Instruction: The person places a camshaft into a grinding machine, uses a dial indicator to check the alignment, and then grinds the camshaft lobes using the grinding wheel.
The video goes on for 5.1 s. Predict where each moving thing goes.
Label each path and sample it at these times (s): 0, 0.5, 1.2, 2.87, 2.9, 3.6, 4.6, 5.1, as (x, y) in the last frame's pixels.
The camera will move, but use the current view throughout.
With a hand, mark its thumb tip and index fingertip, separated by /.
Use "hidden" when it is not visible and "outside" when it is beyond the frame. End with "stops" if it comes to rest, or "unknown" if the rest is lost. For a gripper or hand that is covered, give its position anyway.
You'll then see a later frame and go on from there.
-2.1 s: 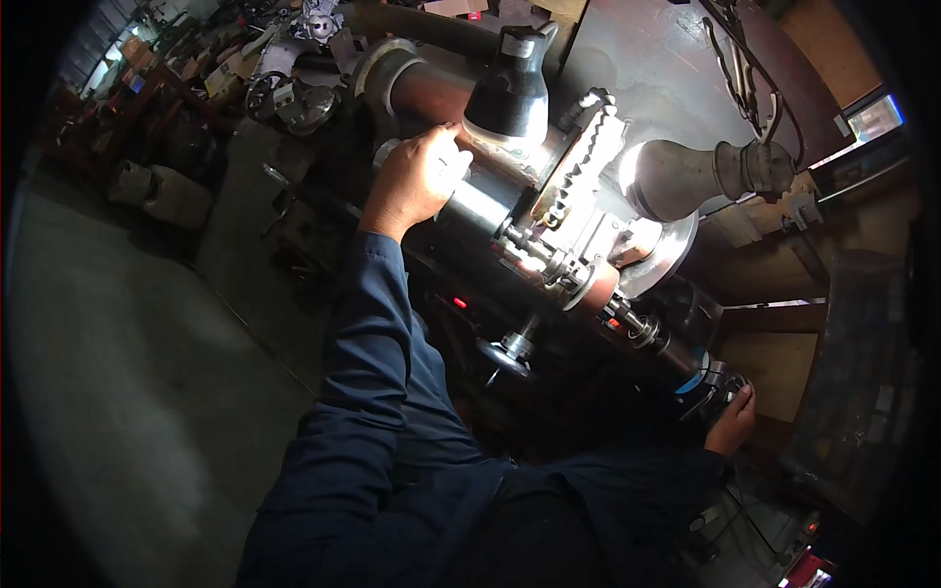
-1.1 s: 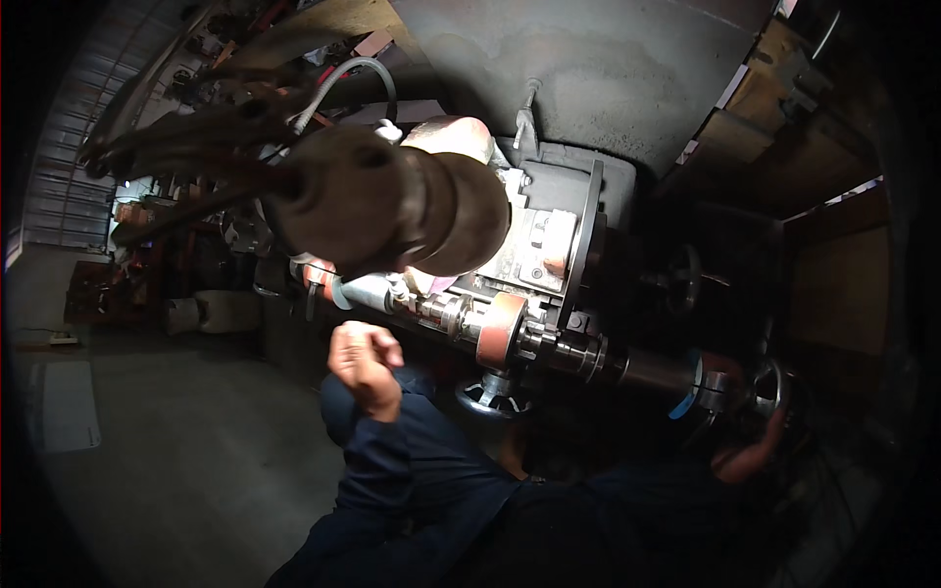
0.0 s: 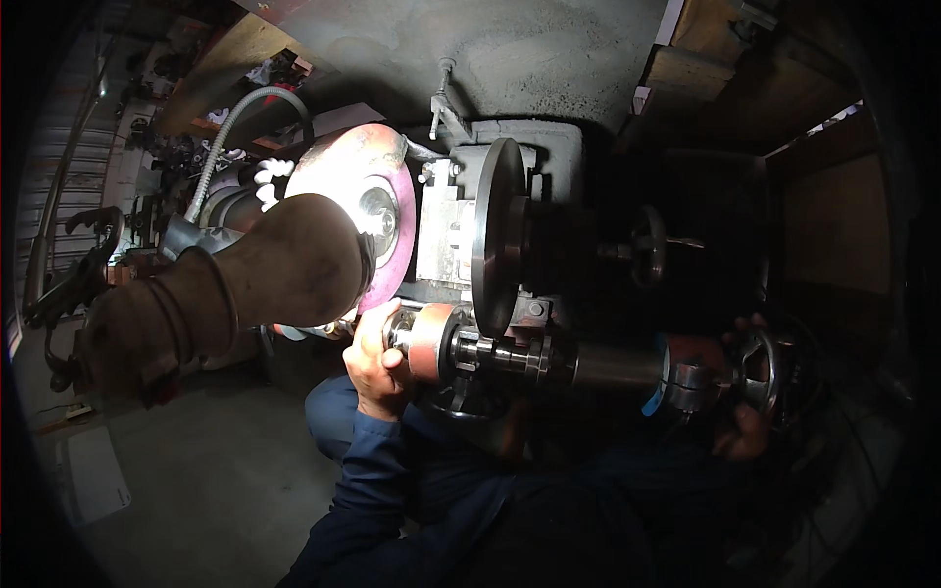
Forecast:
left hand: (395, 348)/(392, 301) (390, 330)/(402, 307) (391, 337)/(400, 306) (358, 335)/(363, 327) (358, 335)/(363, 327) (354, 337)/(358, 325) (358, 346)/(350, 326) (456, 394)/(448, 398)
right hand: (748, 407)/(765, 320) (749, 413)/(761, 332) (752, 414)/(758, 351) (541, 353)/(547, 355) (541, 352)/(547, 354) (537, 362)/(539, 349) (534, 368)/(535, 341) (533, 367)/(537, 331)

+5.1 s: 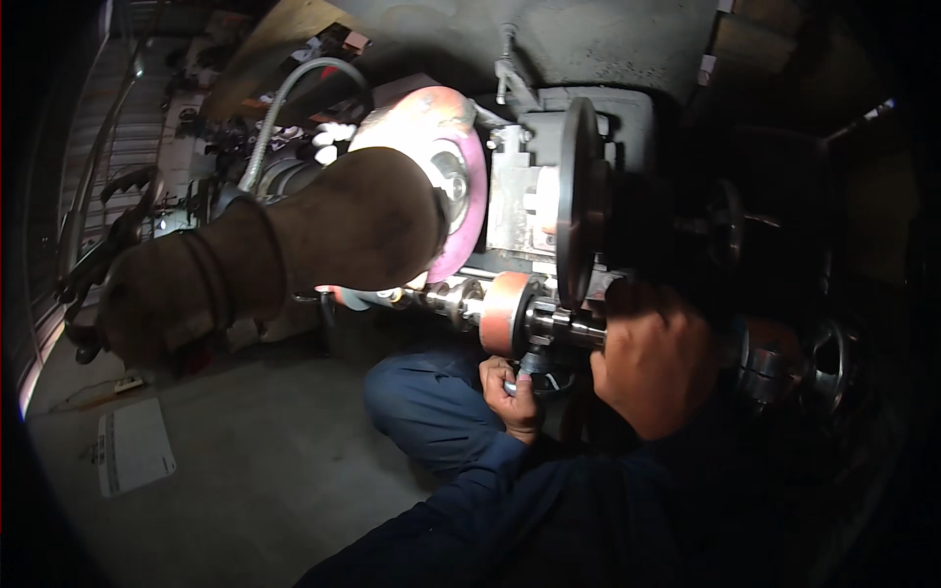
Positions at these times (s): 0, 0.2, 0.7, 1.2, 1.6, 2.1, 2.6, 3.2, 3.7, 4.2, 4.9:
left hand: (521, 371)/(513, 375) (509, 360)/(517, 358) (531, 355)/(545, 361) (525, 352)/(540, 360) (491, 354)/(504, 357) (492, 371)/(506, 371) (533, 407)/(532, 339) (542, 404)/(539, 339) (546, 407)/(541, 344) (456, 341)/(448, 328) (473, 324)/(457, 276)
right hand: (604, 345)/(610, 307) (606, 340)/(609, 311) (617, 342)/(626, 318) (622, 338)/(635, 328) (609, 324)/(619, 337) (609, 332)/(609, 323) (610, 331)/(606, 320) (607, 341)/(614, 330) (607, 344)/(613, 324) (611, 348)/(614, 310) (605, 324)/(605, 319)

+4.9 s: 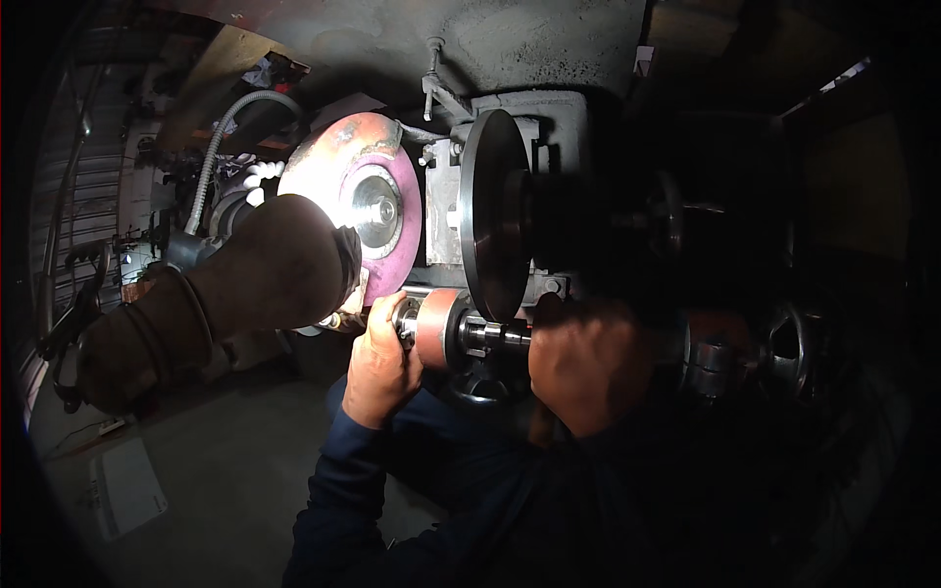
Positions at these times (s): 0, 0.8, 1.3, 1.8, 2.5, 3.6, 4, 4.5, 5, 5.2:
left hand: (421, 338)/(398, 293) (438, 345)/(392, 294) (435, 336)/(405, 291) (435, 335)/(406, 288) (419, 325)/(409, 279) (415, 332)/(408, 288) (415, 328)/(410, 285) (422, 325)/(410, 282) (423, 333)/(416, 285) (425, 337)/(419, 296)
right hand: (548, 329)/(548, 323) (549, 330)/(542, 321) (552, 332)/(555, 323) (562, 319)/(564, 319) (552, 335)/(554, 323) (557, 342)/(557, 337) (557, 336)/(555, 327) (560, 340)/(558, 329) (553, 354)/(568, 339) (552, 355)/(568, 343)

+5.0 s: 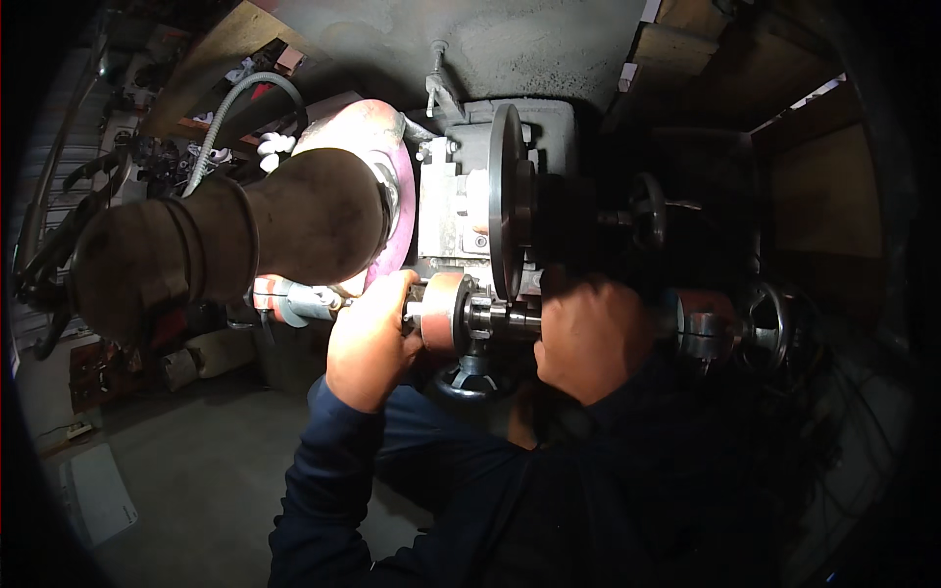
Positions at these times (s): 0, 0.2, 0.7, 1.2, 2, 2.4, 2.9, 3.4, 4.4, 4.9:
left hand: (415, 324)/(411, 274) (416, 329)/(412, 286) (489, 394)/(469, 346) (493, 408)/(483, 341) (468, 384)/(454, 356) (396, 336)/(386, 285) (420, 334)/(403, 285) (426, 331)/(396, 286) (427, 316)/(398, 281) (438, 324)/(408, 282)
right hand: (547, 340)/(561, 326) (546, 341)/(562, 330) (549, 337)/(557, 306) (548, 336)/(558, 324) (551, 333)/(552, 314) (545, 322)/(543, 305) (543, 321)/(537, 311) (539, 319)/(536, 309) (549, 327)/(548, 320) (551, 323)/(548, 317)

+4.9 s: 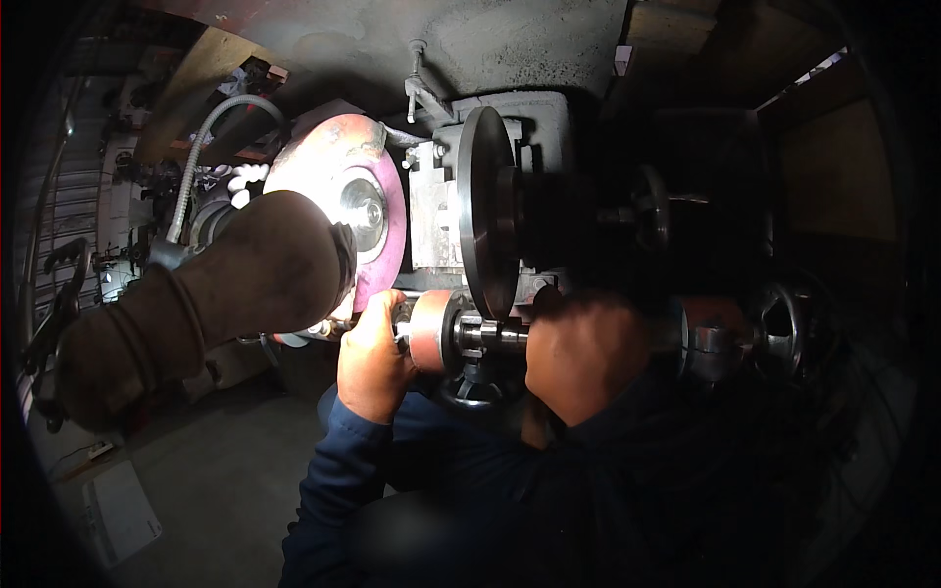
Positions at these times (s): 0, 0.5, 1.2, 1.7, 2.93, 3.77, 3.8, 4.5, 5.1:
right hand: (541, 335)/(538, 329) (536, 336)/(530, 324) (534, 336)/(533, 322) (539, 347)/(543, 343) (542, 340)/(545, 339) (781, 312)/(785, 286) (782, 313)/(786, 287) (786, 318)/(789, 289) (785, 342)/(798, 306)

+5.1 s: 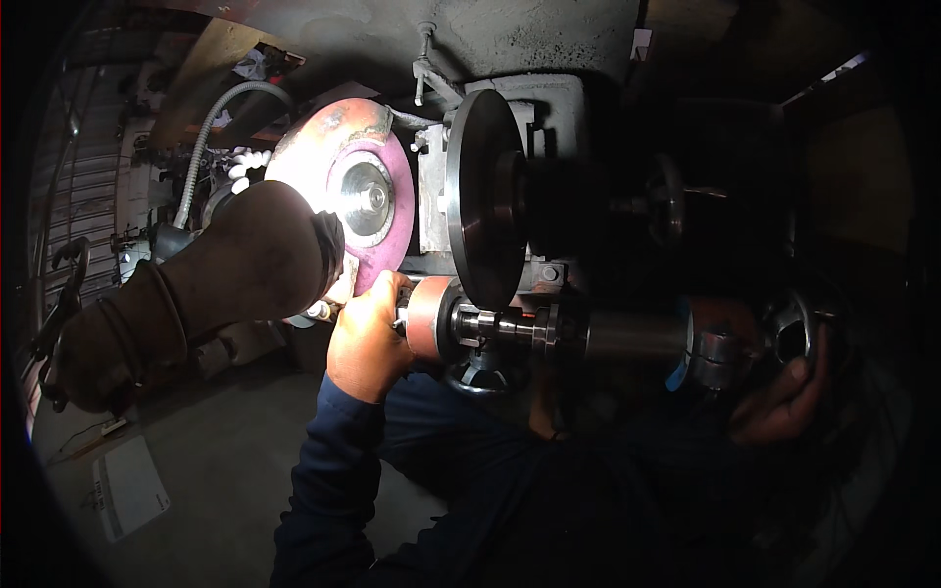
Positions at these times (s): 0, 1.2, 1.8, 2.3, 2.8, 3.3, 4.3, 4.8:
left hand: (435, 322)/(409, 288) (333, 318)/(362, 295) (337, 309)/(370, 282) (338, 309)/(360, 290) (337, 304)/(369, 286) (500, 406)/(485, 334) (506, 402)/(492, 331) (507, 397)/(486, 330)
right hand: (806, 364)/(824, 326) (557, 338)/(556, 311) (550, 329)/(553, 325) (549, 318)/(545, 309) (551, 324)/(548, 311) (553, 357)/(550, 255) (554, 352)/(551, 256) (560, 353)/(554, 248)

